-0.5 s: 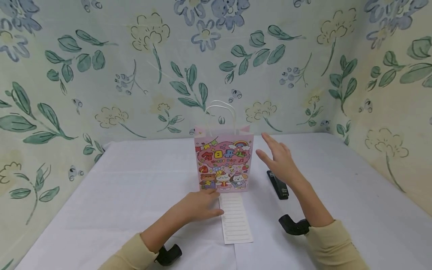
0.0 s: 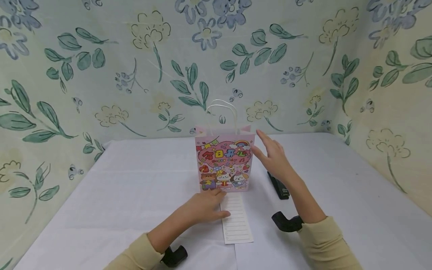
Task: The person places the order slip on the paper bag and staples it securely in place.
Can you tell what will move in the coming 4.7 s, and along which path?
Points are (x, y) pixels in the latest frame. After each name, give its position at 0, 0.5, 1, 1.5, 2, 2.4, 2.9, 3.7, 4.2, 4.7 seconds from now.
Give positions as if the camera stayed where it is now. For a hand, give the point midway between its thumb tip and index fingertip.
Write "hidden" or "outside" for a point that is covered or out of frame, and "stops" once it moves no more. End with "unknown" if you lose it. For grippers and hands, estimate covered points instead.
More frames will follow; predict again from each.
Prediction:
white lined order slip: (236, 218) (235, 218) (235, 217) (236, 218) (235, 220) (235, 223) (234, 214) (228, 171) (229, 156) (226, 156)
left hand: (231, 205) (232, 204) (233, 204) (231, 199) (230, 202) (230, 202) (228, 193) (219, 160) (220, 143) (224, 140)

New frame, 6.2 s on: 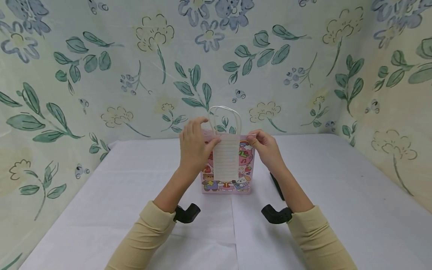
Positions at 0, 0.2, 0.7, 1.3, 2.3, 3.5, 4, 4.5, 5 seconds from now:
left hand: (217, 129) (219, 131) (219, 138) stops

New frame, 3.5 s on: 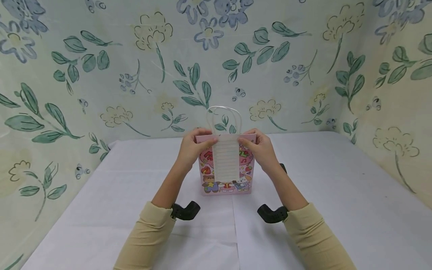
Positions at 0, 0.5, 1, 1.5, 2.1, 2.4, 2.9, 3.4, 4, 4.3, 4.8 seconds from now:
right hand: (244, 139) (244, 139) (244, 139) (247, 137) (255, 140) (261, 141) (274, 145) (281, 146) (286, 152) (286, 156) (285, 164)

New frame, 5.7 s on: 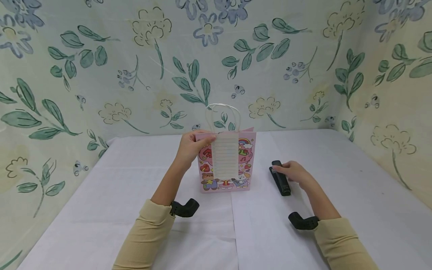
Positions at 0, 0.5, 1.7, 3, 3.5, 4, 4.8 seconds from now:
black stapler: (280, 178) (278, 178) (277, 158) (271, 134) (274, 127) (274, 117) (259, 104)
right hand: (282, 168) (277, 172) (277, 154) (276, 134) (281, 129) (282, 117) (264, 107)

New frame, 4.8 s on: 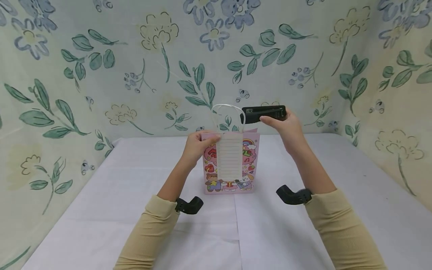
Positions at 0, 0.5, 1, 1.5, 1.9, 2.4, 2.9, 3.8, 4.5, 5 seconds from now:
black stapler: (263, 114) (253, 113) (244, 117) (237, 120) (235, 118) (233, 120) stops
right hand: (269, 114) (258, 113) (251, 115) (246, 116) (242, 114) (240, 117) (236, 119) stops

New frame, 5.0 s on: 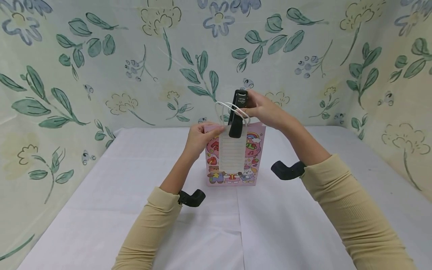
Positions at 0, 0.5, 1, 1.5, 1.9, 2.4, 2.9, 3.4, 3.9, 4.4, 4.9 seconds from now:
left hand: (226, 128) (225, 129) (225, 129) (225, 131) (227, 130) (234, 134) (235, 133) (236, 135) (235, 133) (233, 130) (227, 133)

